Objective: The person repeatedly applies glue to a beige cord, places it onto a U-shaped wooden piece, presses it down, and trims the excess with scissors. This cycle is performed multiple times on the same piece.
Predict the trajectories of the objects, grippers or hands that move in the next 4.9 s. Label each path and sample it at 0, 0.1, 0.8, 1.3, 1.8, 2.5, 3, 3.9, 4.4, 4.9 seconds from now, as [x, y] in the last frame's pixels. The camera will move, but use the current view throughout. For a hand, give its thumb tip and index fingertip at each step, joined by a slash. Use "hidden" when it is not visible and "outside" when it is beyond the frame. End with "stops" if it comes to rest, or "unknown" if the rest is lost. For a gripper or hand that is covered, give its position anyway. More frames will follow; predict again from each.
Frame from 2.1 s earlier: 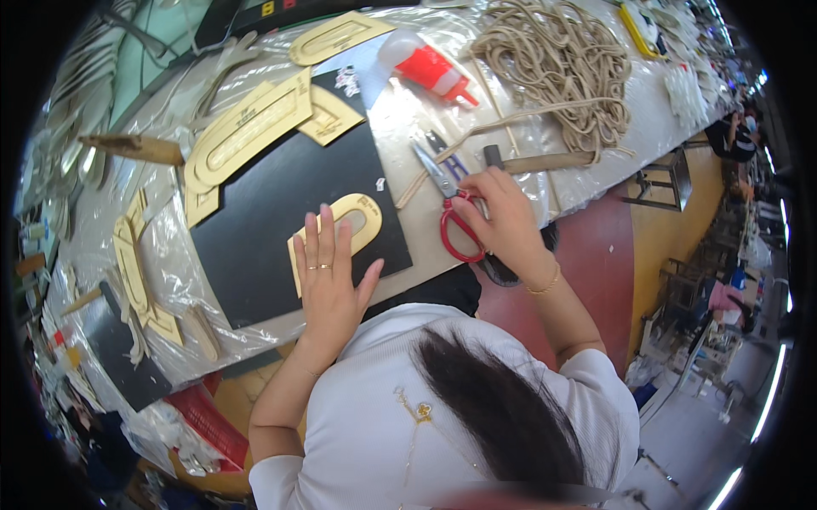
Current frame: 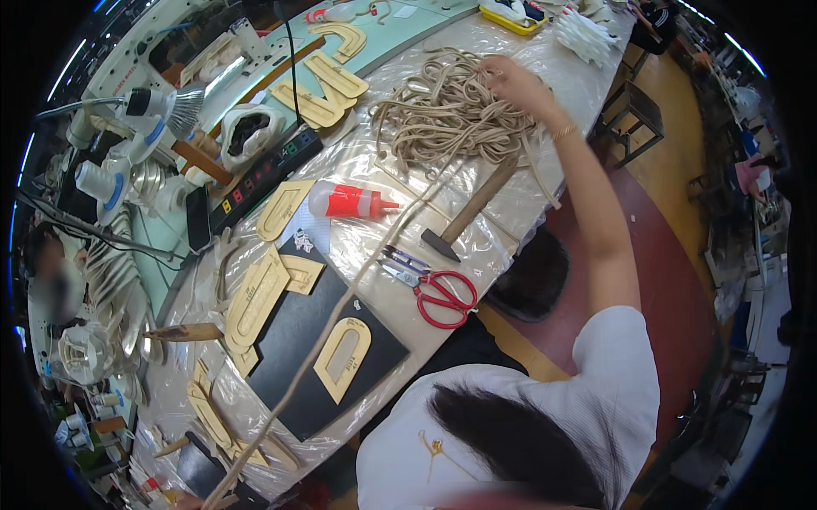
long beige cord: [453, 117] [448, 122] [432, 245] [434, 239] [413, 272] [364, 381] [381, 378] [433, 297] [394, 348] [377, 350]
left hand: [193, 506]/[200, 505] outside [369, 316]/[336, 267] [384, 288]/[392, 305] [307, 411]/[316, 423] [344, 405]/[350, 413] [332, 429]/[341, 438] [335, 386]/[347, 400] [375, 357]/[387, 370] [345, 378]/[346, 375]
right hand: [503, 77]/[497, 56] [471, 106]/[462, 91] [428, 253]/[430, 242] [473, 205]/[481, 195] [530, 92]/[529, 95] [359, 379]/[348, 371] [390, 350]/[404, 339] [527, 168]/[520, 152] [396, 356]/[370, 351] [372, 349]/[371, 345]

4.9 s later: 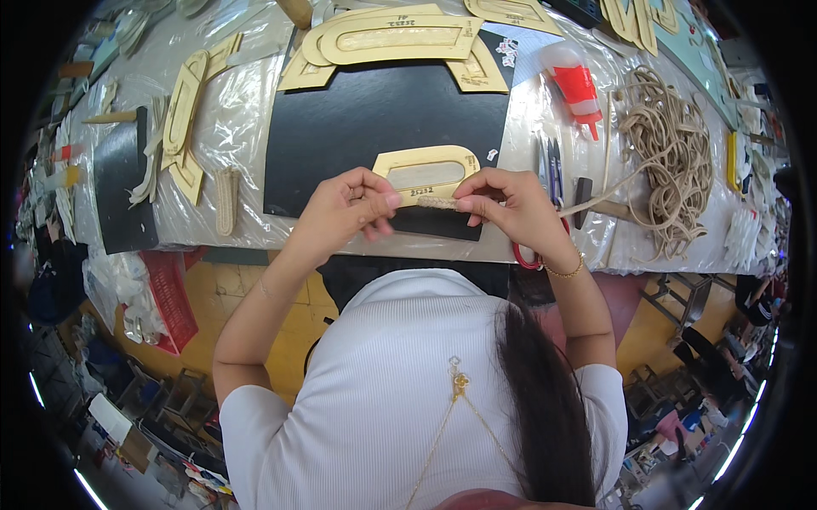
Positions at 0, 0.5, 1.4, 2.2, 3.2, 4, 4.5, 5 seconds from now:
red-handled scissors: [537, 204] [537, 204] [537, 204] [537, 204] [537, 204] [539, 213] [545, 248] [529, 252]
small U-shaped wooden template: [425, 175] [425, 175] [411, 179] [419, 178] [421, 180] [421, 179] [418, 190] [435, 218]
long beige cord: [438, 201] [415, 196] [414, 185] [428, 177] [461, 170] [511, 161] [526, 155] [546, 157]
left hand: [397, 199]/[396, 195] [398, 212]/[392, 188] [403, 225]/[400, 188] [397, 215]/[403, 180] [441, 229]/[440, 180] [445, 212]/[449, 168] [429, 191]/[415, 164] [466, 203]/[458, 186]
right hand: [458, 204]/[456, 199] [436, 203]/[436, 187] [425, 187]/[431, 176] [444, 183]/[445, 176] [474, 178]/[475, 170] [530, 230]/[543, 210] [529, 276]/[553, 235] [495, 302]/[523, 229]

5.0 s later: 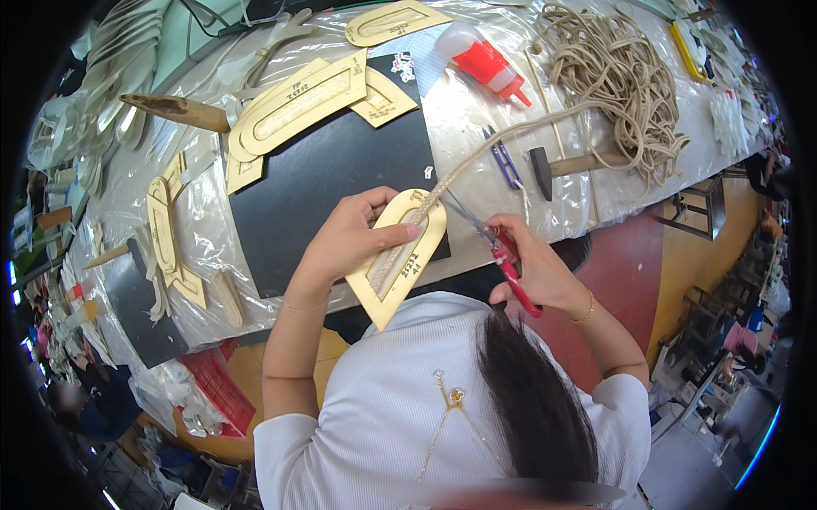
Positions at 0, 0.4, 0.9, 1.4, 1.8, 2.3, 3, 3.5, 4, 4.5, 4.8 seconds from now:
red-handled scissors: [499, 249] [469, 227] [470, 234] [472, 236] [468, 239] [521, 209] stops
small U-shaped wooden template: [397, 254] [404, 249] [400, 249] [399, 251] [398, 253] [369, 241] [370, 216] stops
long beige cord: [472, 154] [471, 150] [474, 144] [473, 140] [472, 136] [472, 136] [398, 192] [368, 208] stops
right hand: [484, 308]/[491, 226] [454, 290]/[474, 202] [454, 284]/[475, 218] [455, 275]/[471, 216] [456, 272]/[469, 223] [534, 229]/[528, 196] [413, 189]/[416, 185] [373, 204]/[377, 200] [375, 204]/[375, 200] [395, 212]/[374, 204] [408, 210]/[378, 205]

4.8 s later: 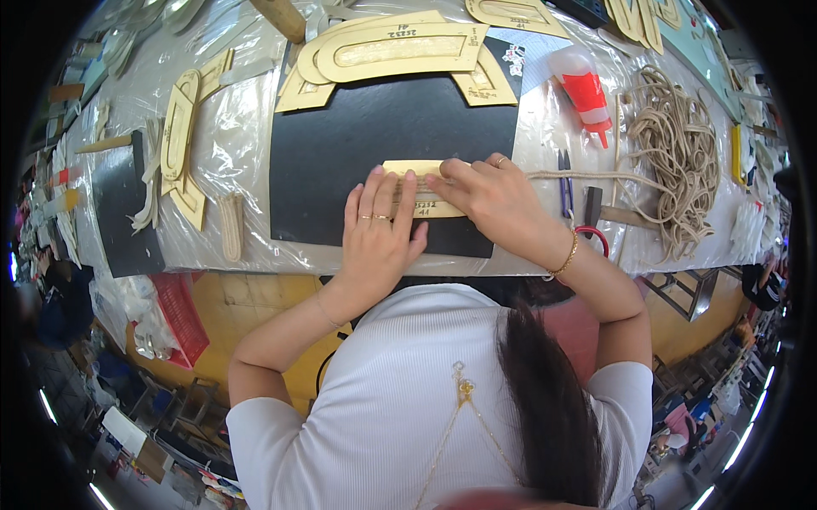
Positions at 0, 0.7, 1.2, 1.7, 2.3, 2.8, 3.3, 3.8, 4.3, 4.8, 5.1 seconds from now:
small U-shaped wooden template: [421, 189] [427, 189] [426, 189] [441, 190] [451, 190] [448, 213] [458, 216] [468, 208] [468, 204] [470, 196] [452, 196]
long beige cord: [431, 182] [474, 179] [487, 173] [558, 172] [556, 181] [552, 176] [548, 185] [552, 185] [552, 190] [552, 196] [532, 189]
left hand: [416, 223]/[413, 175] [435, 222]/[437, 177] [440, 219]/[441, 177] [452, 188]/[450, 166] [455, 184]/[460, 169] [434, 207]/[451, 181] [440, 215]/[453, 183] [452, 215]/[455, 186] [448, 206]/[456, 186] [456, 205]/[460, 186] [425, 203]/[430, 178]
right hand: [463, 197]/[435, 181] [483, 193]/[463, 177] [489, 191]/[466, 172] [474, 184]/[472, 170] [467, 181]/[476, 177] [467, 179]/[470, 173] [466, 182]/[471, 174] [471, 180]/[472, 172] [467, 175]/[471, 170] [470, 193]/[468, 177] [441, 198]/[429, 182]

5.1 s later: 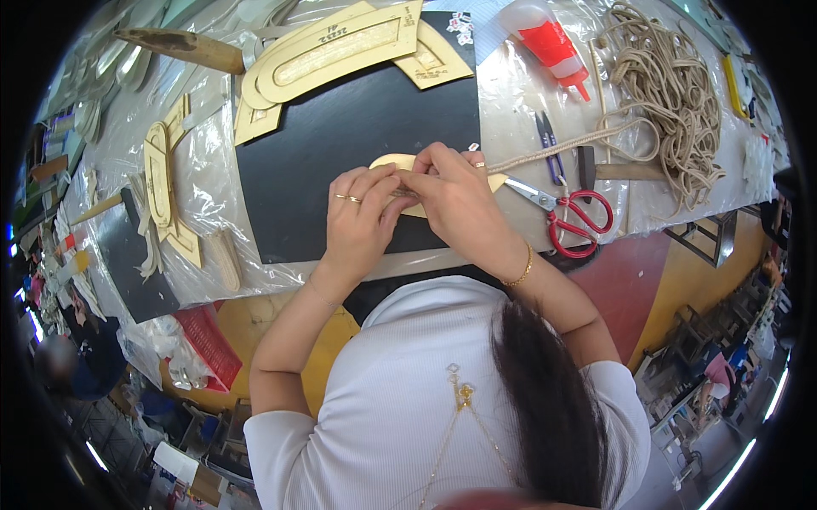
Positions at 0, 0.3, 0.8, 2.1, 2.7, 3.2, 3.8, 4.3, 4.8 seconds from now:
long beige cord: [507, 164] [487, 161] [494, 166] [553, 167] [564, 162] [525, 173] stops
wooden-handled hammer: [614, 172] [614, 172] [614, 172] [614, 172] [614, 172] [603, 163] [532, 208] [511, 231] [461, 211]
left hand: [403, 198]/[399, 174] [388, 200]/[376, 168] [388, 198]/[395, 168] [431, 216]/[433, 177] [447, 224]/[437, 178] [446, 219]/[444, 177] [415, 192]/[395, 168] [394, 198]/[381, 173] [385, 199]/[381, 169]
right hand: [416, 191]/[400, 177] [411, 190]/[388, 178] [424, 192]/[401, 184] [482, 194]/[453, 182] [480, 207]/[455, 183] [612, 175]/[609, 152] [531, 206]/[504, 181] [483, 219]/[451, 188] [457, 217]/[416, 192]

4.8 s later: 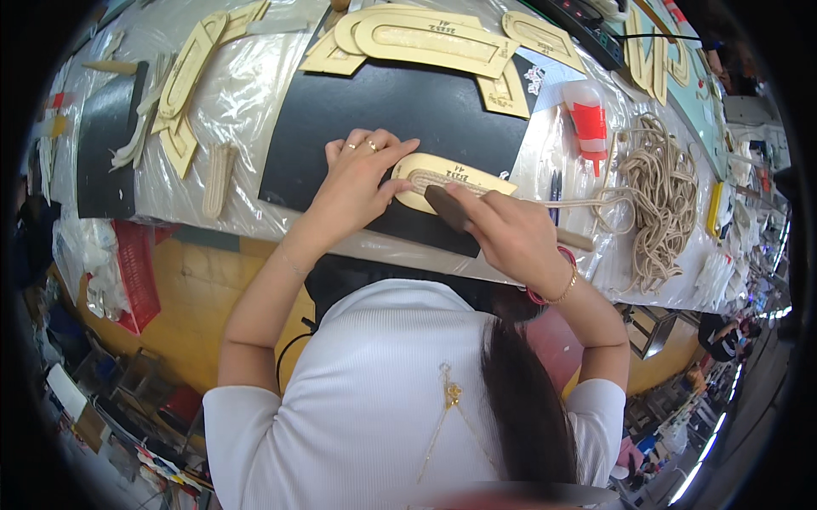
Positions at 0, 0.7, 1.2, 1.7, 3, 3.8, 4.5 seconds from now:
wooden-handled hammer: [485, 219] [466, 228] [461, 177] [460, 199] [479, 183] [531, 213] [473, 214]
left hand: [403, 187]/[413, 160] [400, 179]/[413, 153] [411, 187]/[411, 146] [406, 189]/[406, 146] [412, 188]/[418, 158] [406, 192]/[412, 175] [394, 201]/[383, 146]
right hand: [470, 226]/[451, 189] [454, 217]/[430, 180] [455, 196]/[450, 161] [449, 203]/[441, 170] [459, 195]/[461, 160] [489, 215]/[494, 182] [447, 214]/[440, 177]

